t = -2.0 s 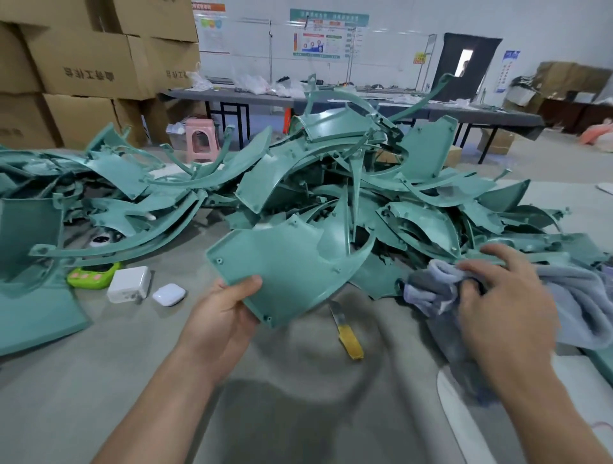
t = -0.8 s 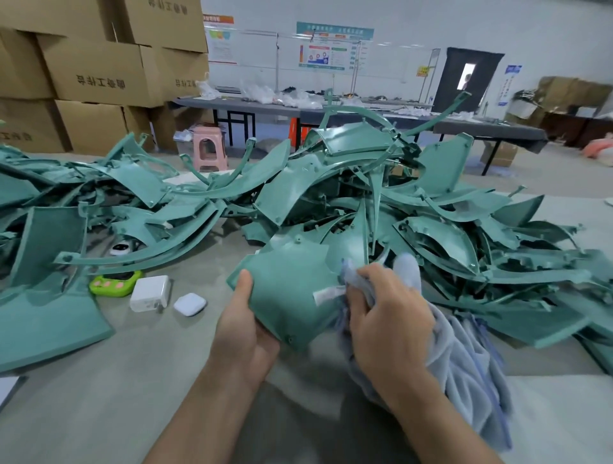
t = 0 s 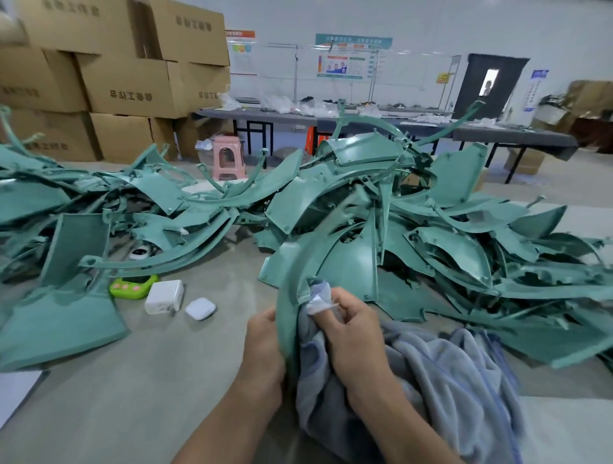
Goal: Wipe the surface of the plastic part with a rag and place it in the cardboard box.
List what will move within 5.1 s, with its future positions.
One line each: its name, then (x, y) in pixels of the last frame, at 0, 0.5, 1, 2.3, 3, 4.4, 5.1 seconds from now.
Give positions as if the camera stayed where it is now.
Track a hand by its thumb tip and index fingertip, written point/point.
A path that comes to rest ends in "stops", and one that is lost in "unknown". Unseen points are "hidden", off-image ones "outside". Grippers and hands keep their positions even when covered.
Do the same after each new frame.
green plastic part with long arm: (289, 311) (283, 313) (305, 315) (293, 336) (299, 339) (335, 404) (316, 340)
gray-blue rag: (421, 378) (436, 383) (442, 390) (442, 387) (450, 394) (427, 385) (518, 356)
left hand: (290, 317)/(302, 311) (285, 281)/(318, 285) (263, 277)/(319, 291) (264, 283)/(307, 293) (286, 305)/(293, 309) (335, 358)/(343, 345) (300, 303)/(308, 308)
right hand: (312, 298)/(308, 306) (298, 345)/(297, 293) (348, 314)/(344, 307) (331, 333)/(338, 285) (360, 315)/(366, 255) (333, 301)/(330, 304) (347, 320)/(362, 271)

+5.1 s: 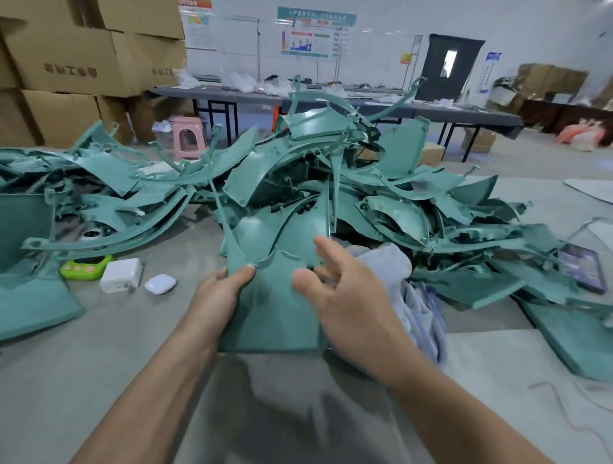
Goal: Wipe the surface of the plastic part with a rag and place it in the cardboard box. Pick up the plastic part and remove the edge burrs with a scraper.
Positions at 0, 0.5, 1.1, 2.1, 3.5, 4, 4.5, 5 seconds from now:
green plastic part with long arm: (273, 301) (371, 306) outside hidden hidden hidden hidden hidden
green plastic part with long arm: (306, 230) (306, 230) hidden hidden (299, 232) (324, 237) (301, 248) (250, 229)
left hand: (256, 269)/(265, 274) (352, 313)/(367, 280) outside outside (224, 280)/(240, 261) (271, 286)/(269, 253) (249, 258)/(272, 261) (221, 257)/(238, 248)
right hand: (293, 274)/(309, 233) (398, 312)/(391, 289) outside outside (319, 234)/(333, 225) (353, 232)/(352, 208) (332, 273)/(322, 273) (341, 272)/(337, 275)

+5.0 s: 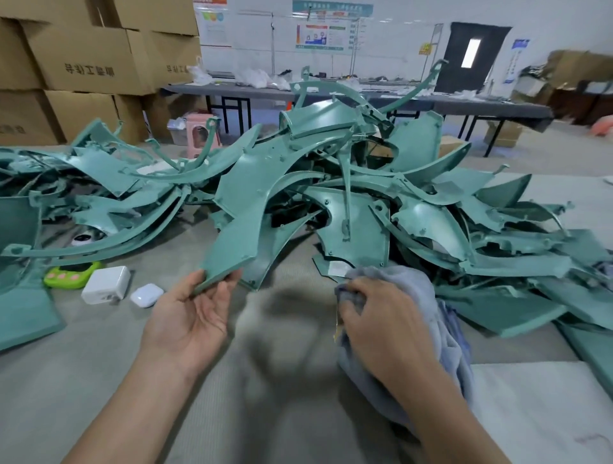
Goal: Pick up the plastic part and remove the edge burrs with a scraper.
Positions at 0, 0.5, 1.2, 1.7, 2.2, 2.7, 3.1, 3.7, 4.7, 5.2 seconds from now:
gray-blue rag: (421, 330) (430, 329) (450, 309) (423, 329) stops
yellow-handled scraper: hidden (342, 336) (342, 336) (342, 336) (344, 337) (334, 294) (306, 310) (333, 295) (306, 293) (326, 295)
green plastic part with long arm: (235, 244) (267, 260) (224, 306) (192, 289) (224, 301) (209, 313) (217, 309) (219, 314) (251, 304) (254, 303)
left hand: (208, 271)/(230, 259) (244, 296)/(250, 283) (188, 310)/(225, 277) (154, 257)/(173, 245) (200, 305)/(214, 274) (212, 308)/(205, 300) (218, 312)/(212, 293) (217, 320)/(215, 298) (237, 306)/(252, 299) (238, 309)/(247, 306)
right hand: (345, 290)/(341, 293) (369, 302)/(348, 287) (396, 288)/(390, 284) (345, 288)/(352, 309) (359, 332)/(372, 335) (341, 309)/(346, 317) (318, 310)/(320, 329) (338, 291)/(341, 313) (313, 302)/(322, 328) (331, 301)/(330, 327)

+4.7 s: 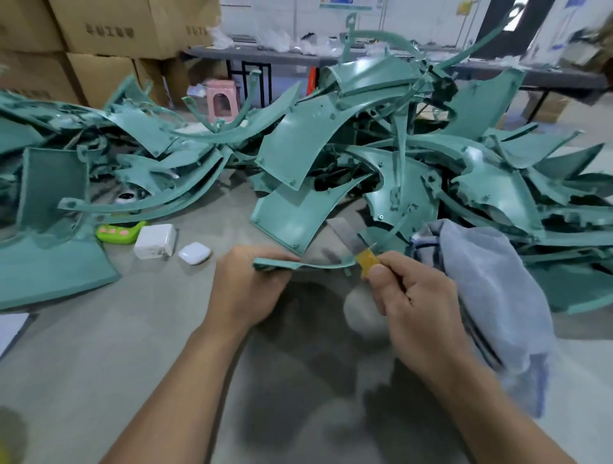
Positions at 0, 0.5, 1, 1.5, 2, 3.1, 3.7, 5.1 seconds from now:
yellow-handled scraper: (363, 255) (379, 259) (374, 271) (377, 268) (404, 257) (351, 264) (387, 247) (370, 243)
green plastic part with long arm: (302, 265) (303, 264) (303, 281) (303, 277) (306, 272) (303, 266) (320, 265) (336, 265)
left hand: (289, 266)/(302, 260) (286, 270)/(295, 267) (275, 296)/(300, 261) (283, 282)/(299, 263) (283, 273)/(302, 262) (269, 275)/(266, 277) (271, 274)/(263, 281) (336, 265)/(327, 262)
right hand: (374, 264)/(380, 291) (384, 266)/(385, 291) (387, 277)/(385, 294) (390, 272)/(395, 291) (416, 260)/(419, 278) (361, 271)/(374, 303) (395, 253)/(407, 294) (377, 253)/(391, 286)

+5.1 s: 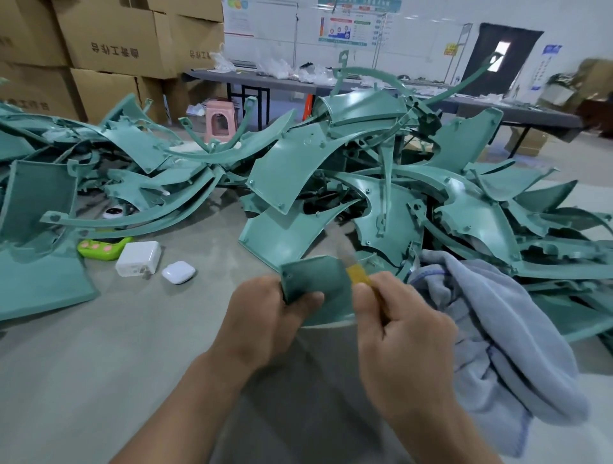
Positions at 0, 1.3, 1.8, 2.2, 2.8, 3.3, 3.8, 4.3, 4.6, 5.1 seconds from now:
yellow-handled scraper: (353, 269) (386, 249) (401, 247) (390, 256) (384, 254) (360, 272) (370, 270) (389, 267) (384, 271) (390, 271)
green plastic part with long arm: (321, 289) (324, 237) (178, 188) (243, 226) (340, 283) (327, 282) (329, 274) (331, 270) stops
left hand: (320, 290)/(312, 285) (314, 282)/(317, 253) (185, 218)/(180, 197) unknown
right hand: (359, 280)/(372, 314) (386, 265)/(374, 262) (399, 265)/(384, 260) (389, 269)/(371, 270) (386, 268)/(373, 278) (366, 276)/(362, 304) (374, 282)/(373, 311) (391, 278)/(381, 306) (385, 285)/(380, 315) (394, 282)/(392, 315)

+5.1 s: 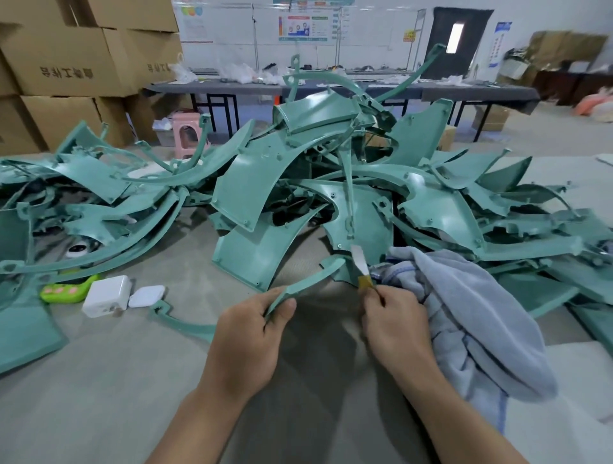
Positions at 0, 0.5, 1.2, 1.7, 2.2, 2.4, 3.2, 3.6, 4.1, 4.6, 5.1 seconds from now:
yellow-handled scraper: (363, 274) (378, 260) (353, 268) (383, 262) (324, 303) (321, 308) (340, 289) (357, 274) (306, 307) (332, 283) (391, 264)
green plastic part with long arm: (306, 283) (312, 301) (303, 301) (315, 267) (262, 303) (249, 310) (338, 275) (319, 281) (291, 294) (293, 292) (292, 288)
left hand: (288, 298)/(291, 304) (308, 308)/(309, 292) (293, 298)/(300, 294) (297, 311)/(308, 294) (319, 313)/(290, 319) (311, 311)/(290, 348) (319, 319)/(311, 268) (295, 308)/(291, 299) (274, 306)/(283, 290) (271, 307)/(287, 278) (268, 306)/(280, 282)
right hand: (368, 284)/(369, 317) (369, 272)/(355, 280) (343, 288)/(332, 282) (369, 278)/(360, 275) (317, 328)/(313, 333) (315, 336)/(301, 341) (330, 310)/(317, 312) (344, 291)/(338, 304) (314, 319)/(330, 340) (345, 289)/(350, 312) (398, 269)/(392, 296)

